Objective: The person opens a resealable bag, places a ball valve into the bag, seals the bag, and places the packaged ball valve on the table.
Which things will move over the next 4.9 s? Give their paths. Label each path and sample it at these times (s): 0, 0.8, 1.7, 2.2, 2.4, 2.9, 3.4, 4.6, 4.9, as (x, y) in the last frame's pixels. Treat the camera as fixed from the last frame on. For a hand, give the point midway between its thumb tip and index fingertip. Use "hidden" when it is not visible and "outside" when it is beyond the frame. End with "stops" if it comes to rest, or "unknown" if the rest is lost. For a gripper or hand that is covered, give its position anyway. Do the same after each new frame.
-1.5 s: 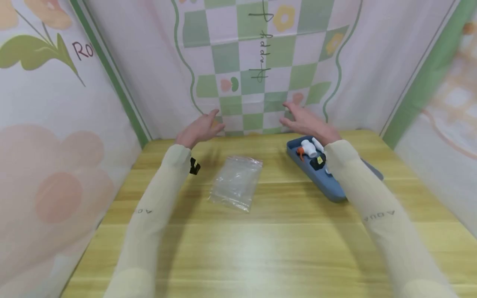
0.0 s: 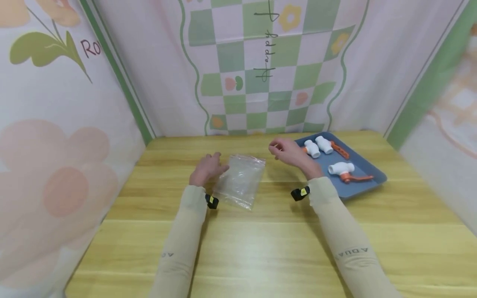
clear resealable plastic bag: (241, 180) (241, 180) (242, 173) (245, 162) (248, 159) (251, 154) (259, 148) (265, 152) (266, 154)
left hand: (234, 160) (236, 175) (236, 162) (244, 153) (246, 153) (246, 152) (242, 144) (284, 155) (283, 158)
right hand: (278, 148) (277, 152) (272, 157) (271, 146) (272, 141) (276, 145) (286, 145) (276, 145) (276, 145)

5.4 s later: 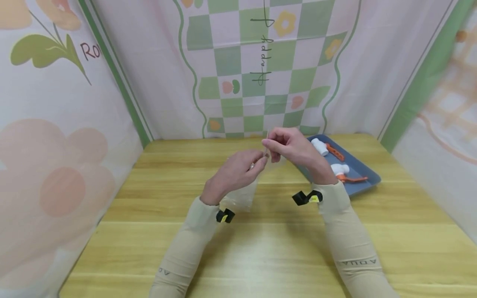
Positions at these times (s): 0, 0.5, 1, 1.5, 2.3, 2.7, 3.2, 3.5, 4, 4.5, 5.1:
clear resealable plastic bag: (268, 156) (272, 164) (268, 160) (263, 153) (263, 156) (265, 158) (265, 159) (265, 158) (265, 157) (260, 156) (256, 151)
left hand: (271, 164) (275, 165) (280, 163) (277, 159) (273, 159) (274, 161) (273, 160) (272, 159) (270, 159) (260, 152) (249, 148)

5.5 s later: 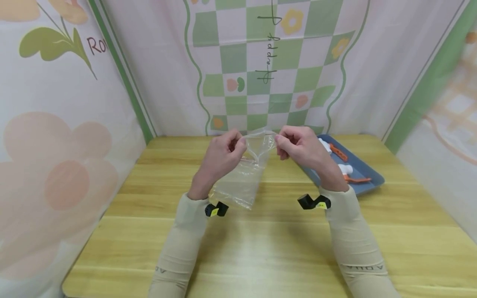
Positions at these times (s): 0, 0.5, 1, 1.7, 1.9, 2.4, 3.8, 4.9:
left hand: (251, 146) (246, 146) (252, 151) (261, 158) (266, 157) (278, 153) (271, 148) (263, 145)
right hand: (287, 145) (287, 145) (288, 138) (288, 135) (289, 133) (288, 132) (281, 136) (321, 141)

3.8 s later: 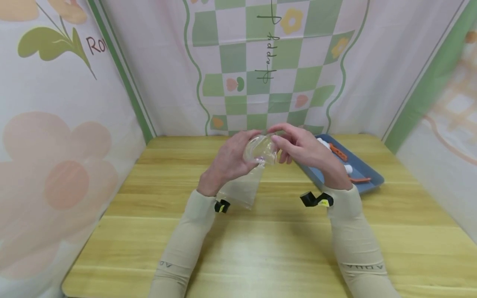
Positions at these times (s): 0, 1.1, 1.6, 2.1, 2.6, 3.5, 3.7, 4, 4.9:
white ball valve with orange handle: (349, 172) (349, 172) (349, 172) (349, 172) (349, 172) (336, 171) (334, 169) (331, 157) (315, 129)
right hand: (281, 136) (320, 141) (335, 148) (340, 155) (347, 161) (341, 168) (341, 165) (339, 155) (334, 126)

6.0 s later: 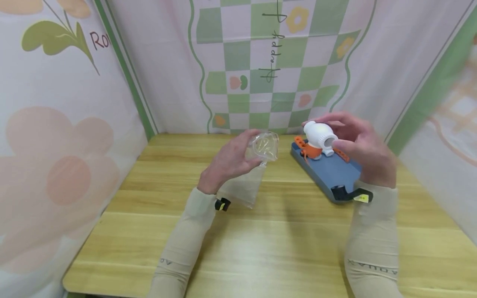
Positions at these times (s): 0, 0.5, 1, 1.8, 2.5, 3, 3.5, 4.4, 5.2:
clear resealable plastic bag: (264, 147) (267, 150) (265, 150) (263, 144) (261, 144) (266, 150) (264, 152) (274, 162) (276, 157)
white ball valve with orange handle: (317, 139) (308, 144) (290, 144) (279, 136) (278, 137) (273, 143) (263, 139) (269, 144) (272, 153)
left hand: (271, 147) (276, 150) (277, 149) (274, 143) (271, 142) (281, 146) (275, 141) (286, 144) (275, 134)
right hand: (334, 132) (323, 136) (304, 137) (295, 127) (297, 127) (291, 134) (288, 142) (291, 136) (298, 129)

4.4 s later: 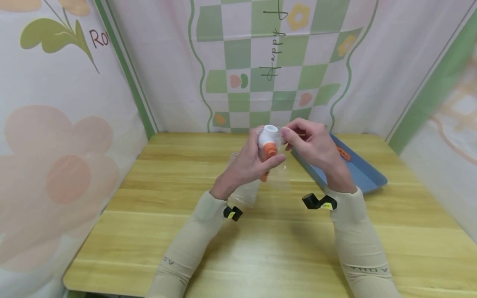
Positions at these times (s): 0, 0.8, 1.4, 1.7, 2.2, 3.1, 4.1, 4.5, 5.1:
clear resealable plastic bag: (274, 161) (277, 156) (277, 156) (274, 158) (269, 161) (262, 163) (261, 167) stops
white ball valve with orange handle: (270, 143) (273, 152) (272, 152) (269, 153) (265, 157) (266, 166) (264, 174) stops
left hand: (287, 143) (276, 132) (270, 135) (268, 137) (269, 137) (270, 139) (279, 149) stops
right hand: (292, 135) (300, 128) (308, 131) (310, 138) (309, 145) (302, 151) (282, 154) stops

